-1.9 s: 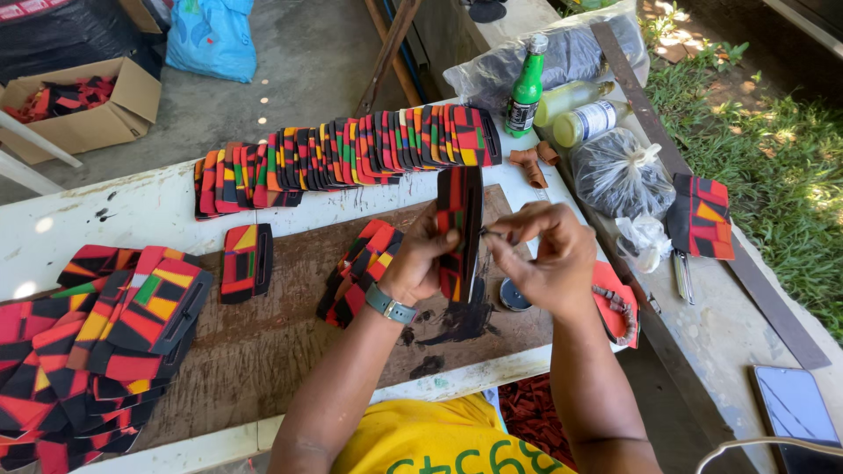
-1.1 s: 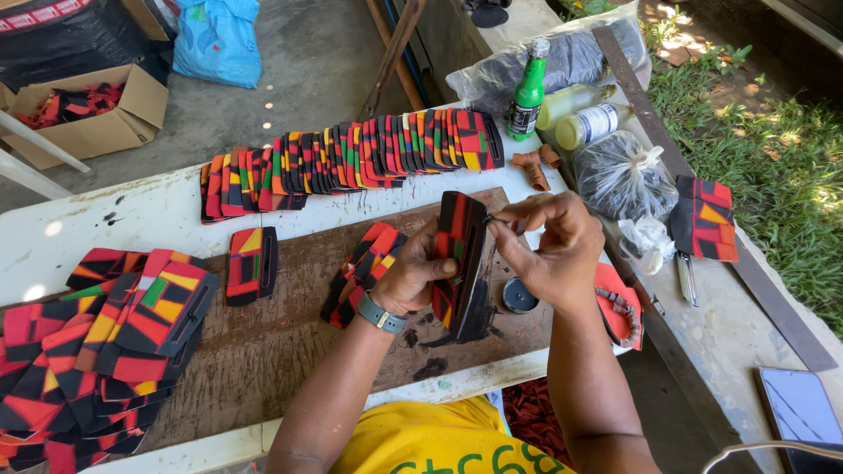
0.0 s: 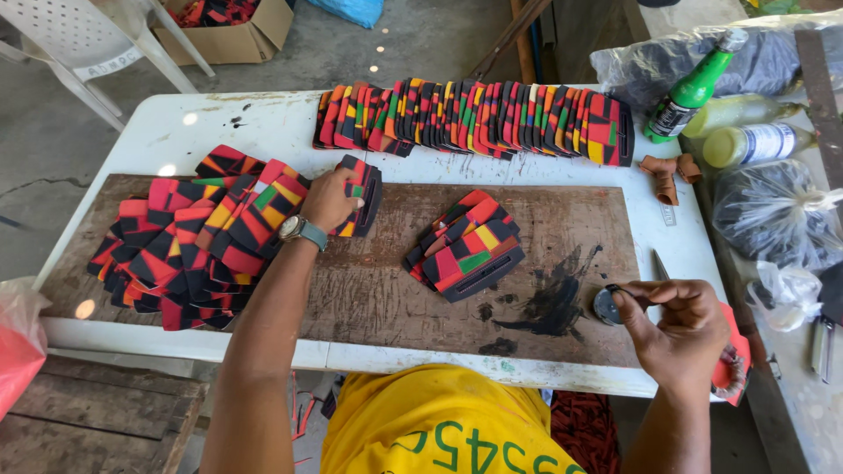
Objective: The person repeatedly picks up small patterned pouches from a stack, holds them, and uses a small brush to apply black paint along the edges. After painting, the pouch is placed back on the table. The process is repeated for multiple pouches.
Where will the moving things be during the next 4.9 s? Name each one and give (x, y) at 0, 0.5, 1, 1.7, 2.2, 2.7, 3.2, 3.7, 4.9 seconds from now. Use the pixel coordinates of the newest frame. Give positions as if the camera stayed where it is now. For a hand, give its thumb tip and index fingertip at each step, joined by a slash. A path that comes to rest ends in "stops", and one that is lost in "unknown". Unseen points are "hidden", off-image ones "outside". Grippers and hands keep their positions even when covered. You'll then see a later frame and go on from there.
small paint brush: (619, 291) (615, 292) (619, 294) (618, 292) (622, 273) (647, 215) (591, 269) (604, 261) (591, 295)
patterned pouch with yellow patch: (472, 255) (473, 252) (489, 244) (597, 212) (600, 231) (582, 269) (576, 205) (575, 246) (582, 209)
left hand: (363, 201)/(354, 174) (464, 264)/(449, 225) (480, 245)/(476, 223) (582, 217)/(593, 191) (583, 237)/(598, 209) (564, 267)/(588, 230) (562, 210)/(575, 182) (561, 248)/(581, 210) (569, 213)/(581, 182)
right hand: (623, 295)/(656, 291) (616, 291)/(627, 276) (622, 297)/(635, 283) (619, 301)/(671, 309) (619, 282)/(669, 291) (646, 230)/(701, 229) (591, 278)/(633, 286) (601, 271)/(649, 278) (590, 305)/(636, 314)

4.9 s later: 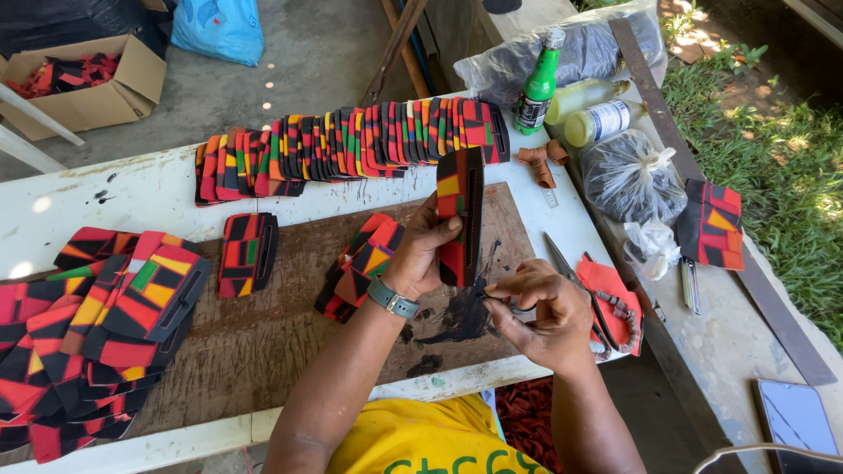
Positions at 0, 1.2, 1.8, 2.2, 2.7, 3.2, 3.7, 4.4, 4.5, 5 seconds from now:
small paint brush: (486, 295) (487, 289) (490, 259) (512, 254) (480, 314) (467, 312) (462, 308) (523, 279) (518, 281) (526, 262)
patterned pouch with yellow patch: (460, 217) (458, 215) (463, 254) (354, 258) (245, 245) (256, 249) (253, 247) (252, 254) stops
patterned pouch with orange triangle: (370, 259) (370, 259) (370, 259) (370, 259) (370, 259) (370, 259) (370, 259) (383, 263) (382, 261) (389, 229)
left hand: (458, 221)/(464, 190) (459, 219)/(465, 188) (457, 255)/(469, 218) (358, 269)/(352, 210) (258, 247)/(240, 214) (270, 252)/(250, 225) (267, 244)/(247, 222) (386, 271)/(366, 243) (380, 263)/(362, 247) (397, 242)/(399, 216)
right hand: (488, 304)/(526, 304) (491, 298)/(530, 301) (492, 268)/(530, 271) (521, 263)/(549, 256) (484, 320)/(493, 304) (470, 315)/(479, 301) (466, 312)/(473, 298) (523, 285)/(532, 270) (519, 286)/(523, 269) (528, 269)/(554, 257)

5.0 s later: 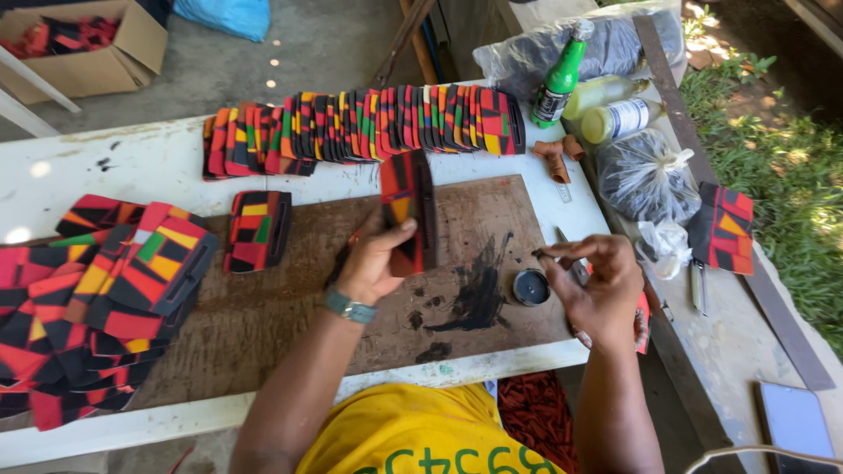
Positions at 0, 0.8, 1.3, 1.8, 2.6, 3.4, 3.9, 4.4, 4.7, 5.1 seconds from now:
small paint brush: (544, 254) (501, 269) (525, 222) (487, 265) (529, 206) (506, 239) (493, 299) (491, 285) (507, 264) (539, 219)
patterned pouch with orange triangle: (408, 212) (475, 226) (482, 267) (466, 215) (478, 265) (479, 236) (472, 212) (476, 218) (480, 244) (484, 270)
left hand: (411, 227)/(414, 200) (469, 237)/(477, 203) (466, 277)/(488, 237) (463, 226)/(469, 195) (462, 278)/(486, 235) (466, 243)/(482, 208) (464, 222)/(474, 190) (467, 227)/(476, 194) (467, 252)/(485, 214) (467, 283)/(495, 239)
right hand: (546, 262)/(574, 251) (502, 280)/(541, 273) (526, 230)/(567, 224) (490, 271)/(526, 272) (533, 222)/(577, 221) (506, 249)/(545, 247) (490, 305)/(528, 310) (488, 289)/(525, 294) (505, 270)/(547, 279) (541, 235)/(582, 239)

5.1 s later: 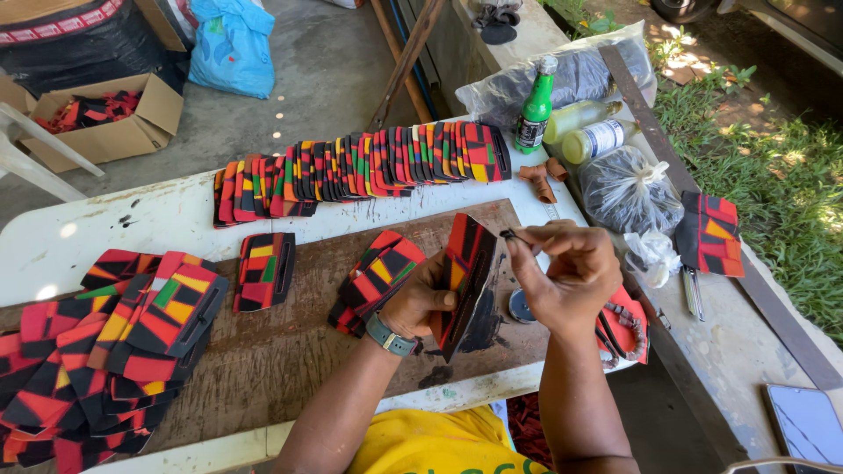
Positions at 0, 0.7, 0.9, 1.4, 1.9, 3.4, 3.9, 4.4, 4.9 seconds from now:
small paint brush: (511, 234) (481, 320) (478, 321) (475, 318) (473, 320) (477, 317) (475, 316) (460, 302) (363, 285)
patterned pouch with orange triangle: (464, 284) (243, 242) (238, 255) (266, 263) (251, 275) stops
patterned pouch with yellow and green stripes: (383, 273) (383, 273) (383, 273) (383, 273) (387, 273) (346, 295) (350, 301) (321, 345) (327, 339)
small stack of patterned pouches: (373, 284) (373, 284) (373, 284) (373, 284) (377, 283) (335, 319) (338, 328) (309, 364) (328, 353)
left hand: (453, 300)/(479, 257) (258, 250)/(222, 208) (259, 260)/(238, 228) (287, 271)/(269, 238) (402, 290)/(367, 241) (371, 315)/(359, 262) (366, 319)/(381, 241) (345, 389)/(324, 294) (316, 409)/(287, 324)
right hand: (514, 248)/(552, 249) (484, 325)/(498, 310) (481, 325)/(493, 311) (478, 322)/(488, 309) (475, 323)/(486, 311) (479, 320)/(489, 309) (477, 320)/(489, 310) (461, 305)/(477, 290) (363, 284)/(379, 268)

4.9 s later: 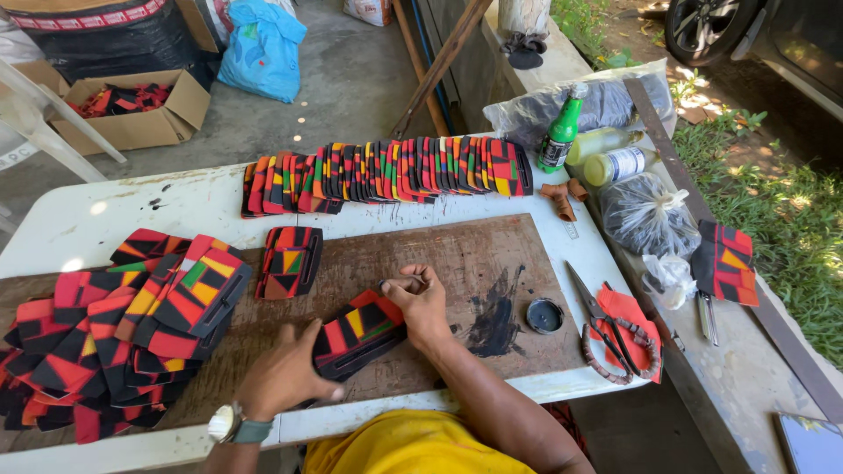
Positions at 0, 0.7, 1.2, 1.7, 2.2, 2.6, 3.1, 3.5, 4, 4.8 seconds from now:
small paint brush: (387, 284) (367, 297) (487, 274) (550, 305) (544, 305) (572, 287) (536, 303) (536, 293) (546, 272) (528, 282)
patterned pouch with yellow and green stripes: (358, 330) (343, 343) (358, 343) (345, 347) (383, 324) (489, 240) (501, 238) (504, 252) (507, 281) (487, 241)
small stack of patterned pouches: (360, 342) (345, 353) (336, 359) stops
left hand: (334, 401)/(312, 317) (325, 424)/(301, 339) (345, 360)/(319, 309) (322, 360)/(313, 346) (385, 353)/(389, 316) (490, 261)/(494, 236) (500, 259)/(505, 235) (503, 270)/(508, 243) (499, 300)/(512, 264) (490, 261)/(493, 231)
right hand: (388, 283)/(404, 270) (368, 299)/(383, 287) (488, 278)/(505, 263) (548, 309)/(554, 293) (544, 307)/(549, 293) (577, 292)/(611, 286) (538, 312)/(576, 312) (536, 298)/(570, 300) (546, 277)/(584, 280) (532, 289)/(567, 292)

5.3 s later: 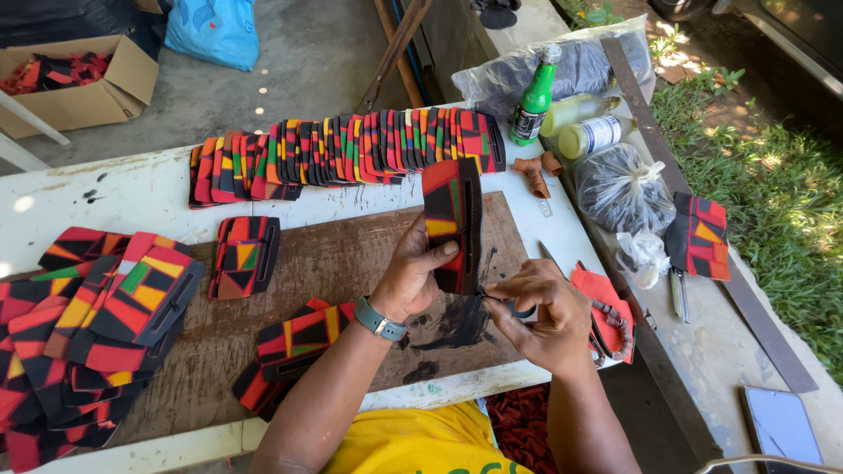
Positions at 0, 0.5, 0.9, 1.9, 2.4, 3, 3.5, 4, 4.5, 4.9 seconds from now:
small paint brush: (486, 295) (500, 259) (515, 225) (482, 282) (488, 253) (499, 240) (507, 288) (480, 301) (479, 301) (536, 275)
patterned pouch with yellow and green stripes: (453, 226) (461, 264) (462, 281) (447, 229) (452, 260) (452, 278) (269, 221) (271, 243) (267, 250) (254, 251)
left hand: (456, 246)/(458, 211) (458, 283)/(469, 237) (451, 302)/(470, 258) (451, 250)/(452, 215) (448, 278)/(459, 234) (441, 299)/(459, 258) (272, 244)/(240, 195) (275, 258)/(262, 227) (278, 265)/(260, 239) (314, 353)/(304, 307)
right hand: (489, 299)/(525, 307) (500, 269)/(538, 276) (516, 238)/(556, 240) (483, 289)/(519, 293) (491, 263)/(527, 262) (504, 245)/(542, 245) (512, 295)/(534, 287) (485, 309)/(503, 298) (485, 310)/(503, 298) (539, 279)/(559, 266)

